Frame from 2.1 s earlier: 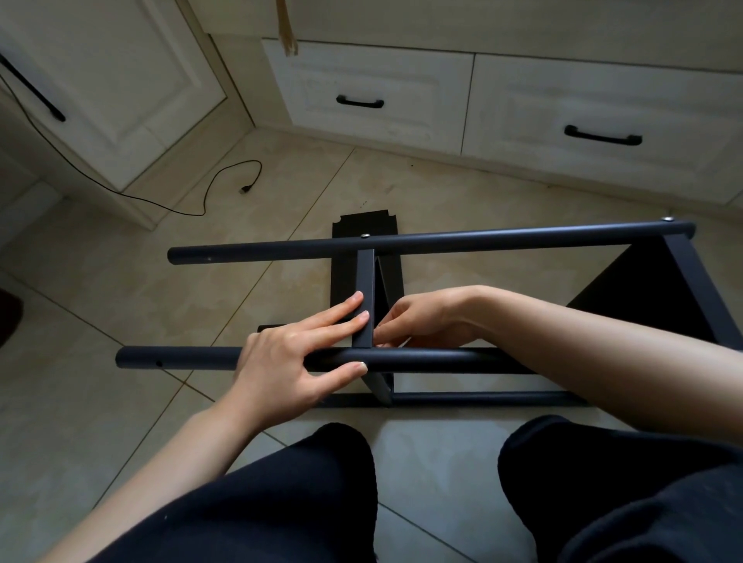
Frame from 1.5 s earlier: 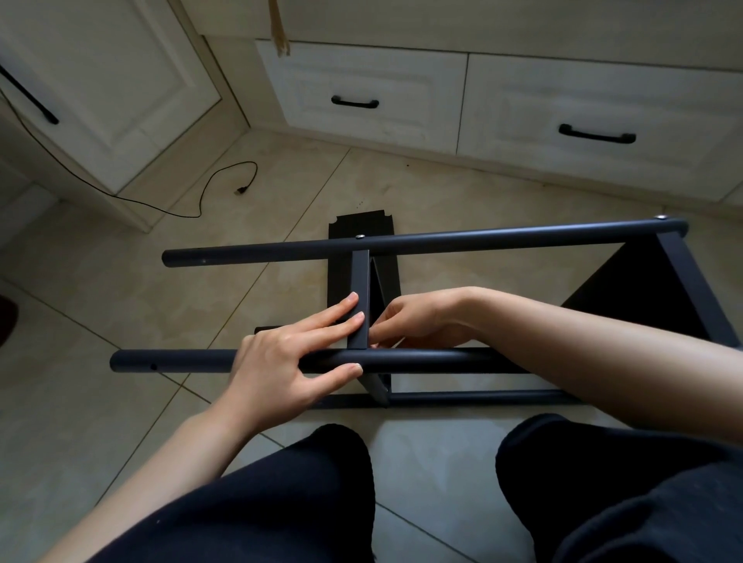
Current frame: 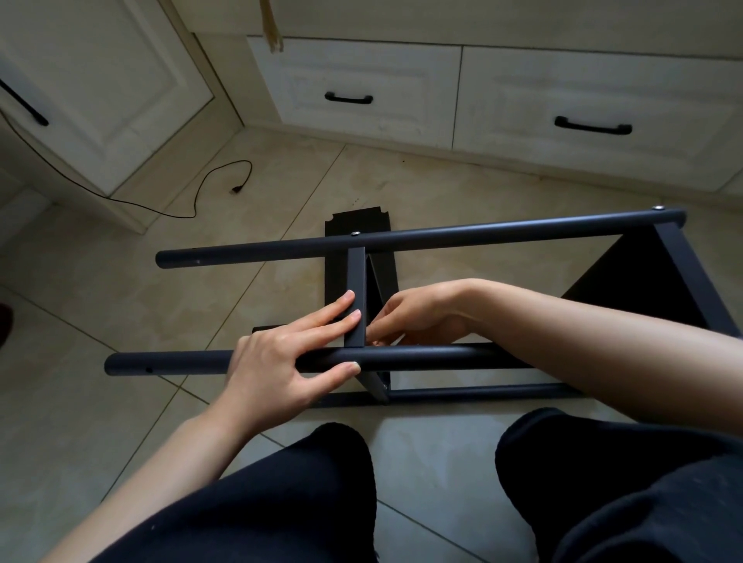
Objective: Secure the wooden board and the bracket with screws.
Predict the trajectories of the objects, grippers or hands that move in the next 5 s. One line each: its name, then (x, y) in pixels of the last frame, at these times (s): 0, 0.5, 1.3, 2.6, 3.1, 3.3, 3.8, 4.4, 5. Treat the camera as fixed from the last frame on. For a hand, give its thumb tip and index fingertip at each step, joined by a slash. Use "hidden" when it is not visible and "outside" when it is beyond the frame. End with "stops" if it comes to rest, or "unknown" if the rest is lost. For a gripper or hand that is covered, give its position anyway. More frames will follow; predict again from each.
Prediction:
right hand: (362, 337)/(362, 352) (358, 336)/(361, 354) (357, 337)/(353, 351) (360, 337)/(365, 352) (359, 330)/(365, 350) (364, 338)/(362, 350) (364, 339)/(358, 350) (359, 338)/(353, 353) (398, 350)/(394, 342)

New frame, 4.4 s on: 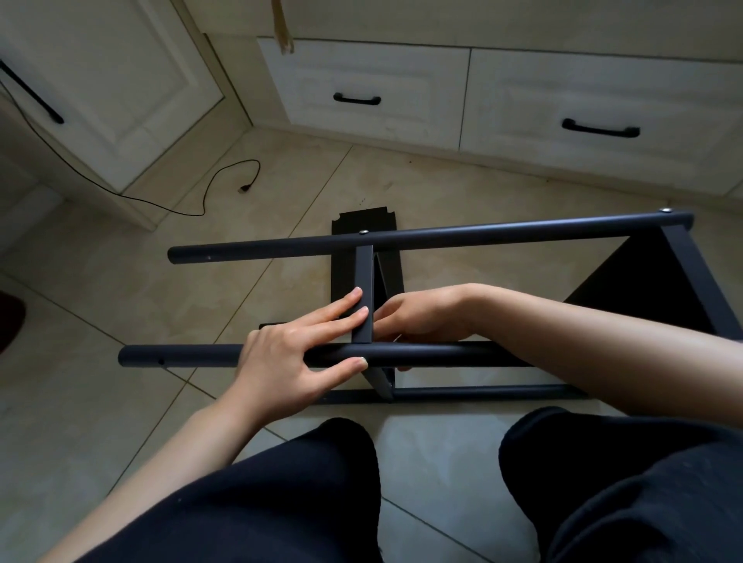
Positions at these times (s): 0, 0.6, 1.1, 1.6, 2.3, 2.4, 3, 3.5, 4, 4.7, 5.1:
black shelf rack with four poles: (373, 319) (381, 309) (379, 308) (380, 308) (384, 269) (385, 259) (420, 205) (467, 200) (448, 204) (480, 200) (475, 200)
left hand: (366, 361)/(371, 305) (367, 348)/(368, 295) (301, 355)/(305, 382) (301, 331)/(310, 325) (294, 235)/(291, 226) (298, 214)/(295, 207) (463, 6)/outside outside outside (500, 205)/(503, 214) (341, 216)/(325, 231)
right hand: (365, 335)/(359, 349) (404, 346)/(400, 338) (418, 349)/(409, 333) (420, 345)/(406, 324) (448, 275)/(435, 256) (454, 263)/(443, 243) (570, 228)/(566, 201) (684, 251)/(689, 223) (719, 265)/(716, 234) outside outside

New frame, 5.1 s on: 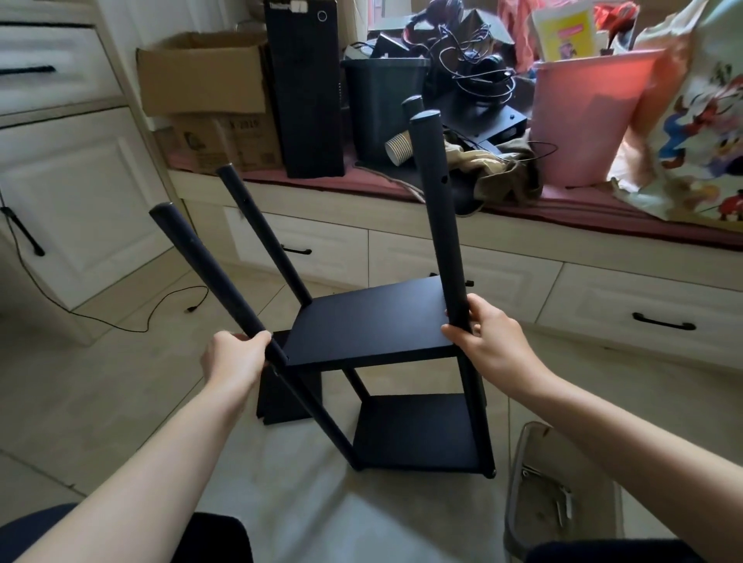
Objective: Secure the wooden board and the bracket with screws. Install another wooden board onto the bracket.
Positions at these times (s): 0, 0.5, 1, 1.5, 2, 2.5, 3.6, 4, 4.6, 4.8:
black shelf rack with four poles: (369, 325) (407, 339) (450, 351) (461, 352) (463, 355) (481, 380) stops
black board with notched corners: (284, 389) (284, 389) (284, 389) (284, 389) (284, 389) (284, 389) (276, 368) (275, 372) (272, 382) (267, 386)
left hand: (265, 335)/(255, 344) (319, 298)/(311, 298) (391, 308)/(384, 306) (398, 315)/(393, 311) (394, 334)/(389, 329) (304, 359)/(307, 355) (275, 412)/(257, 394) (267, 399)/(243, 390) (264, 398)/(265, 405) (260, 401)/(260, 405)
right hand: (445, 325)/(444, 311) (500, 359)/(507, 343) (575, 371)/(585, 362) (583, 383)/(592, 372) (578, 405)/(587, 416) (456, 450)/(463, 466) (307, 408)/(318, 404) (302, 415)/(309, 412) (302, 416)/(303, 419) (298, 416)/(301, 418)

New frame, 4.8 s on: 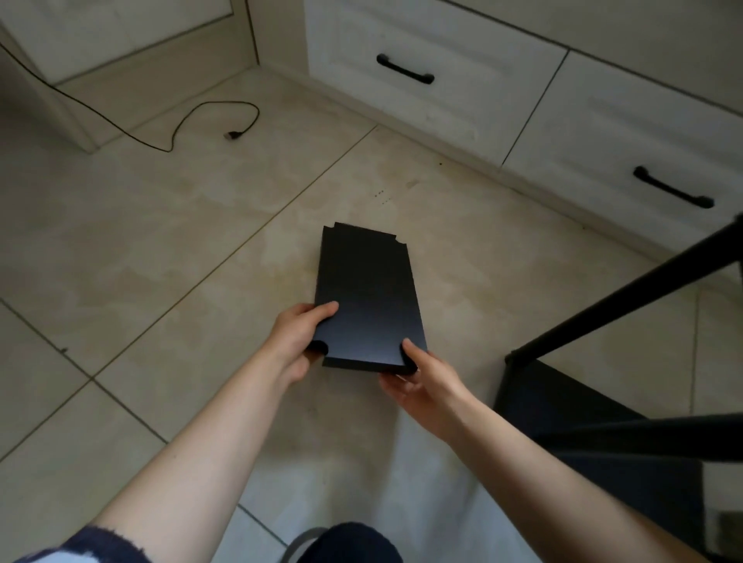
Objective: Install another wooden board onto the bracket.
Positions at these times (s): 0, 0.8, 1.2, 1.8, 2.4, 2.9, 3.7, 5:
black board with notched corners: (368, 298) (477, 311) hidden hidden hidden hidden hidden hidden
left hand: (337, 305)/(333, 310) (21, 32)/(226, 190) unknown
right hand: (394, 346)/(394, 346) outside unknown

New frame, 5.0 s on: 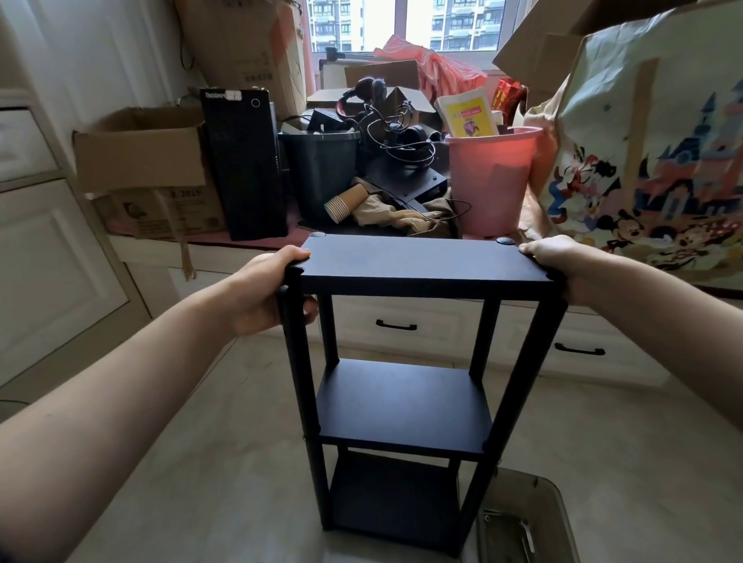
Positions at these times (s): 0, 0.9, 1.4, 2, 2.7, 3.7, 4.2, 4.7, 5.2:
black board with notched corners: (420, 261) (414, 262) (416, 258) (411, 257) (415, 265) (411, 282) (408, 279) (407, 273) (405, 281)
left hand: (312, 253)/(316, 269) (310, 262)/(315, 274) (310, 244)/(318, 268) (308, 255)/(320, 261) (310, 273)/(318, 282) (308, 289)/(312, 293) (312, 281)/(315, 286) (311, 269)/(318, 278) (315, 285)/(318, 290)
right hand: (519, 249)/(514, 246) (515, 255)/(510, 278) (517, 253)/(509, 274) (516, 248)/(506, 266) (512, 255)/(506, 273) (509, 273)/(499, 292) (507, 270)/(501, 286) stops

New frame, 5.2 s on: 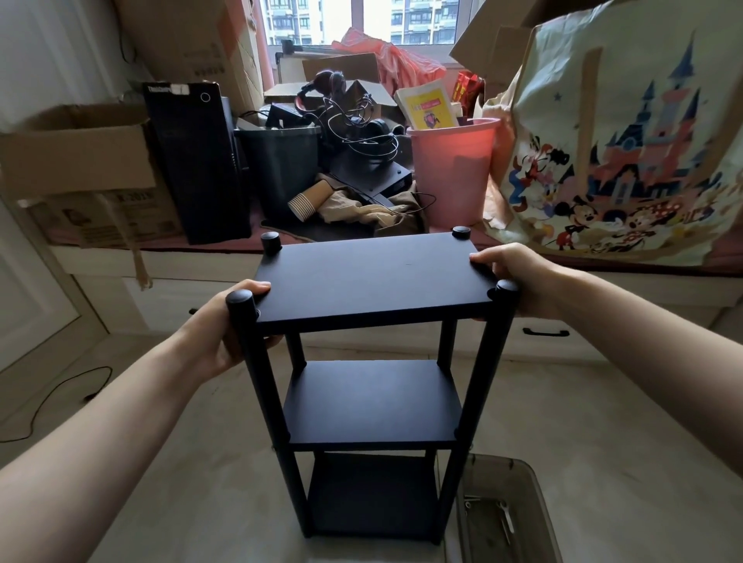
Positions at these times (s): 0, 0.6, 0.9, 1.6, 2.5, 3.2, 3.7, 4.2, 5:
black shelf rack with four poles: (371, 403) (371, 403) (371, 403) (371, 403) (371, 403) (371, 403) (371, 403) (371, 403) (353, 398)
black board with notched corners: (369, 277) (369, 276) (369, 275) (371, 275) (369, 287) (371, 307) (369, 299) (370, 300) (337, 292)
left hand: (274, 287)/(279, 291) (270, 280)/(274, 288) (271, 280)/(275, 287) (272, 275)/(278, 283) (274, 293)/(277, 300) (276, 314)/(283, 322) (272, 300)/(281, 304) (270, 303)/(281, 308) (279, 315)/(281, 339)
right hand: (468, 257)/(462, 277) (463, 239)/(463, 249) (461, 242)/(464, 258) (462, 246)/(461, 262) (462, 258)/(457, 275) (456, 263)/(450, 293) (455, 274)/(445, 287) (454, 273)/(447, 289) (419, 342)/(408, 338)

